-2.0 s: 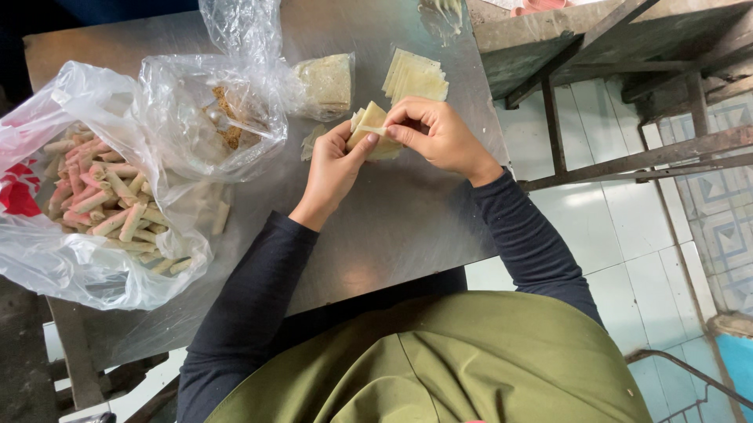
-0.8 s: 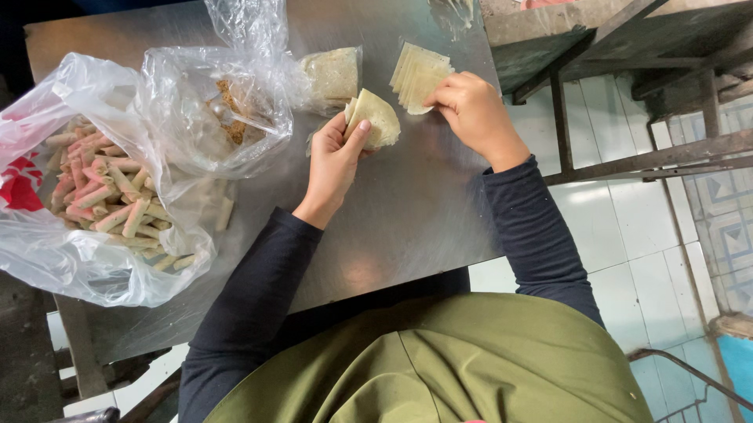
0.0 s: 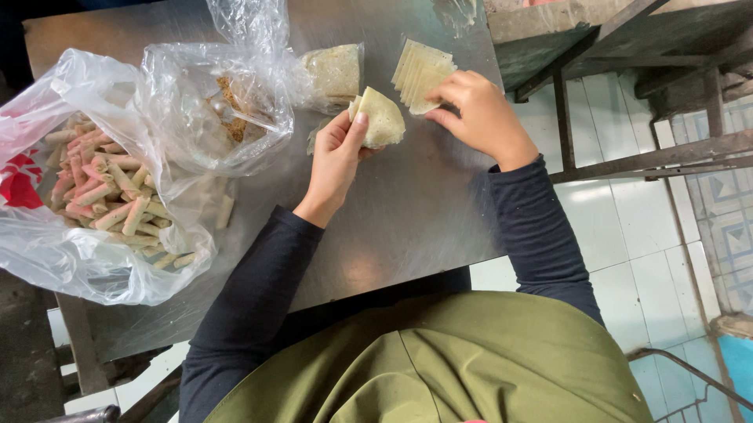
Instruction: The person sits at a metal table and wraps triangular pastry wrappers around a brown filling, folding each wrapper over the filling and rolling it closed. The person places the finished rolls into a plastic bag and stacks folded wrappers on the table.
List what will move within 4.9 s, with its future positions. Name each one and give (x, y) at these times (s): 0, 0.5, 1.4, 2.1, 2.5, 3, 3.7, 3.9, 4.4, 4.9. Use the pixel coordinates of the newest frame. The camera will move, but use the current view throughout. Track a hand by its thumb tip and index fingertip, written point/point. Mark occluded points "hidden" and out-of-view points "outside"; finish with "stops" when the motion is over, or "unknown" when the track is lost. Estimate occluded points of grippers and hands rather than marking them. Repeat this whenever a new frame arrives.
thin pale pastry wrapper: hidden (386, 121) (429, 94) (432, 100) (444, 84) (444, 84) (444, 84) hidden hidden hidden
thin pale pastry wrapper: hidden hidden hidden hidden hidden hidden (380, 118) (398, 106) (382, 119) (387, 123)
left hand: (360, 115)/(378, 110) (395, 140)/(383, 101) (364, 118)/(368, 103) (357, 115)/(376, 107) (384, 145)/(388, 107) (392, 143)/(385, 107) (385, 129)/(383, 112) (388, 131)/(386, 110) (382, 125)/(382, 110) (384, 132)/(374, 106)
right hand: (429, 113)/(429, 98) (406, 133)/(402, 126) (449, 104)/(438, 102) (431, 106)/(427, 91) (405, 143)/(401, 126) (403, 140)/(397, 127) (397, 131)/(400, 126) (407, 114)/(401, 110) (402, 126)/(393, 116) (401, 144)/(394, 126)

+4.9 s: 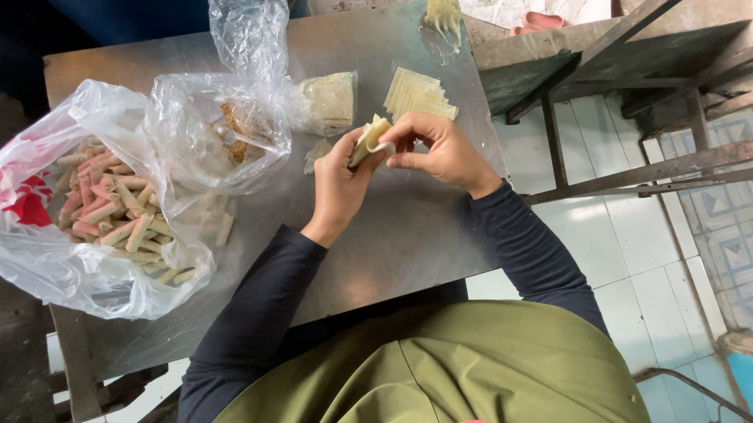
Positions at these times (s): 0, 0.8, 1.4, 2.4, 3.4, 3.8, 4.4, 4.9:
small stack of pastry wrappers: (368, 140) (366, 135) (368, 136) (377, 140) (367, 138) (367, 139) (386, 147) (386, 150)
thin pale pastry wrapper: (381, 143) (422, 119) (423, 117) (435, 111) hidden hidden hidden hidden
thin pale pastry wrapper: hidden hidden hidden (378, 149) (424, 125) (424, 127) (441, 115) hidden
left hand: (379, 153)/(369, 128) (362, 141)/(363, 127) (365, 141)/(366, 127) (387, 155)/(386, 135) (363, 140)/(366, 128) (363, 141)/(367, 128) (371, 150)/(391, 135) (388, 161)/(391, 139)
right hand: (395, 163)/(387, 146) (435, 124)/(429, 122) (429, 136)/(424, 132) (397, 156)/(398, 149) (442, 138)/(438, 134) (442, 141)/(436, 138) (404, 169)/(397, 156) (401, 145)/(402, 142)

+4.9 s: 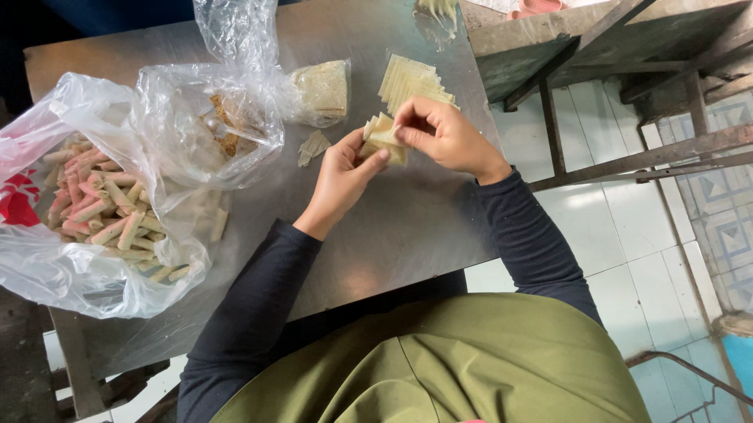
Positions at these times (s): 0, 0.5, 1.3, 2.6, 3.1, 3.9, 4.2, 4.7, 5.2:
small stack of pastry wrappers: (382, 140) (371, 132) (377, 135) (376, 126) (373, 123) (368, 135) (368, 137) (372, 137) (380, 142)
thin pale pastry wrapper: (387, 135) (427, 120) (427, 126) (441, 113) (441, 113) hidden hidden hidden hidden
thin pale pastry wrapper: hidden hidden hidden hidden (371, 138) (427, 124) (427, 127) (427, 127) hidden
left hand: (384, 152)/(387, 129) (368, 138)/(373, 128) (356, 132)/(377, 130) (375, 150)/(386, 136) (366, 144)/(382, 131) (360, 134)/(365, 123) (361, 135)/(366, 123) (358, 131)/(372, 127) (381, 144)/(385, 133)
right hand: (397, 135)/(398, 132) (445, 106)/(437, 99) (427, 153)/(426, 131) (383, 158)/(385, 142) (381, 146)/(380, 141) (446, 104)/(440, 98) (440, 137)/(432, 131) (429, 150)/(426, 135) (402, 126)/(400, 121)

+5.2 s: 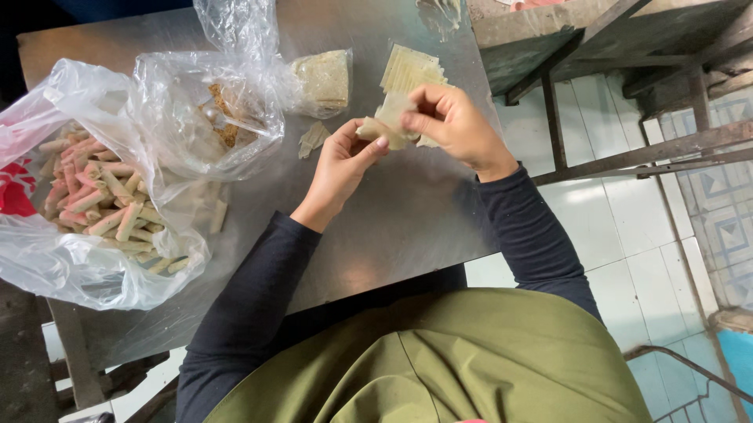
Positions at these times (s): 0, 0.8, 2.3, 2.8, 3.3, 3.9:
small stack of pastry wrappers: (381, 134) (370, 139) (418, 182) (425, 173) (434, 166) (442, 164)
thin pale pastry wrapper: (395, 113) (435, 120) stops
left hand: (382, 136)/(386, 126) (380, 138)/(378, 130) (402, 184)/(419, 137) (425, 186)/(426, 151) (433, 187)/(434, 146) (426, 170)/(431, 137)
right hand: (404, 118)/(401, 114) (448, 136)/(433, 131) (432, 159)/(410, 164) (442, 168)/(445, 164) (451, 154)/(455, 152) (446, 150)/(449, 150)

